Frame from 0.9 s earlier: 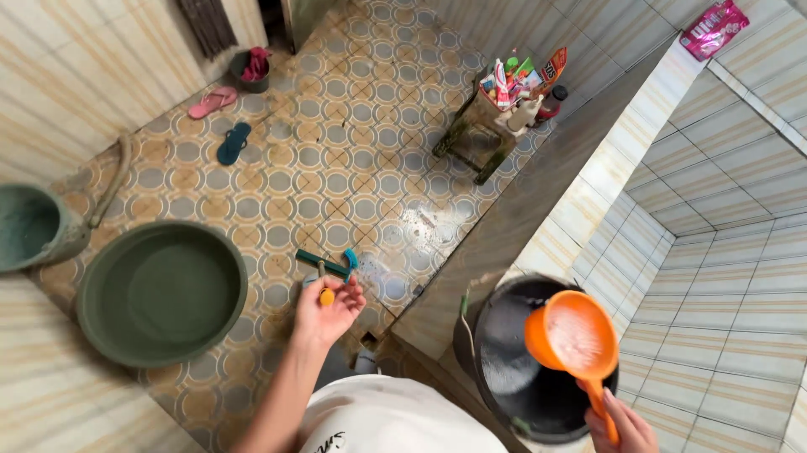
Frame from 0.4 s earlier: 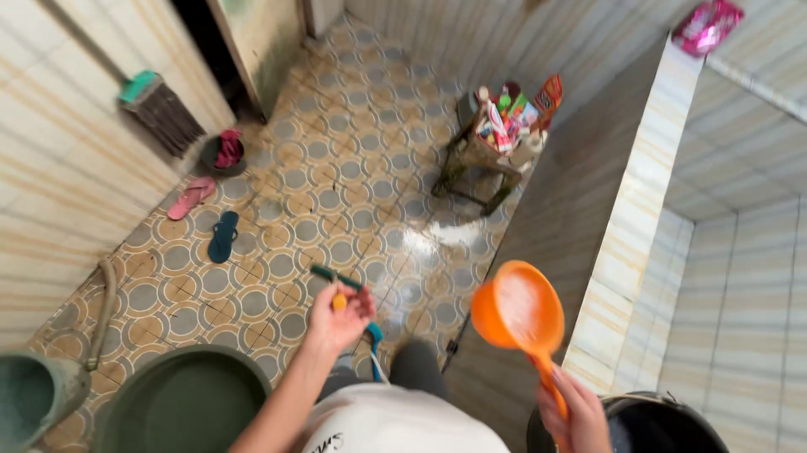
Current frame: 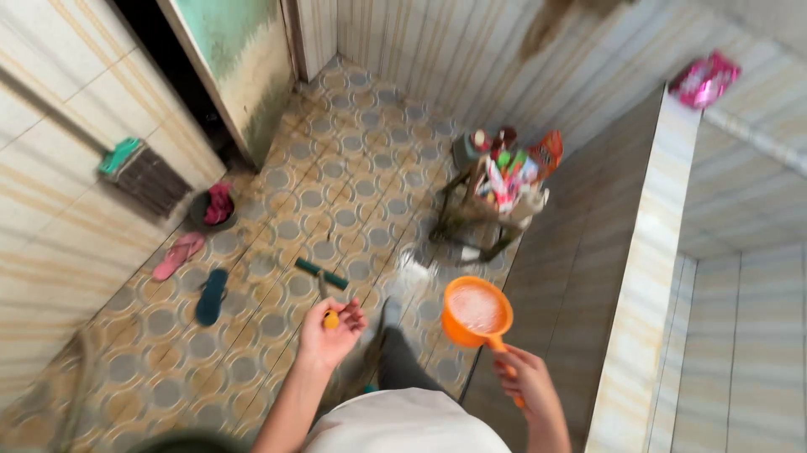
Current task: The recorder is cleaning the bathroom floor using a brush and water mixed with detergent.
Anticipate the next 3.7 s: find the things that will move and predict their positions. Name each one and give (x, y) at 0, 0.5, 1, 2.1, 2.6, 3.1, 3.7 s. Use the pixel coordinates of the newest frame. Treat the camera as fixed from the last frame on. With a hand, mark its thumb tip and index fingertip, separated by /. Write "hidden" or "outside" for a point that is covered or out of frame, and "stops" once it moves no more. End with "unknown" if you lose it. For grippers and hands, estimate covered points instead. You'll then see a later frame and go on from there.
orange plastic water dipper: (478, 315) (443, 138) (457, 114) (476, 3) (501, 90) (572, 260) outside
long-handled green floor brush with yellow tip: (323, 284) (348, 177) (364, 88) (376, 36) (395, 60) (426, 147) (468, 216)
left hand: (336, 303)/(339, 306) (353, 187)/(359, 187) (370, 91)/(372, 95) (385, 44)/(385, 46) (396, 73)/(396, 76) (425, 144)/(426, 149) (467, 214)/(465, 217)
right hand: (501, 350)/(491, 345) (462, 158)/(456, 161) (465, 118)/(464, 125) (466, 31)/(474, 27) (490, 106)/(488, 112) (531, 260)/(529, 265) outside

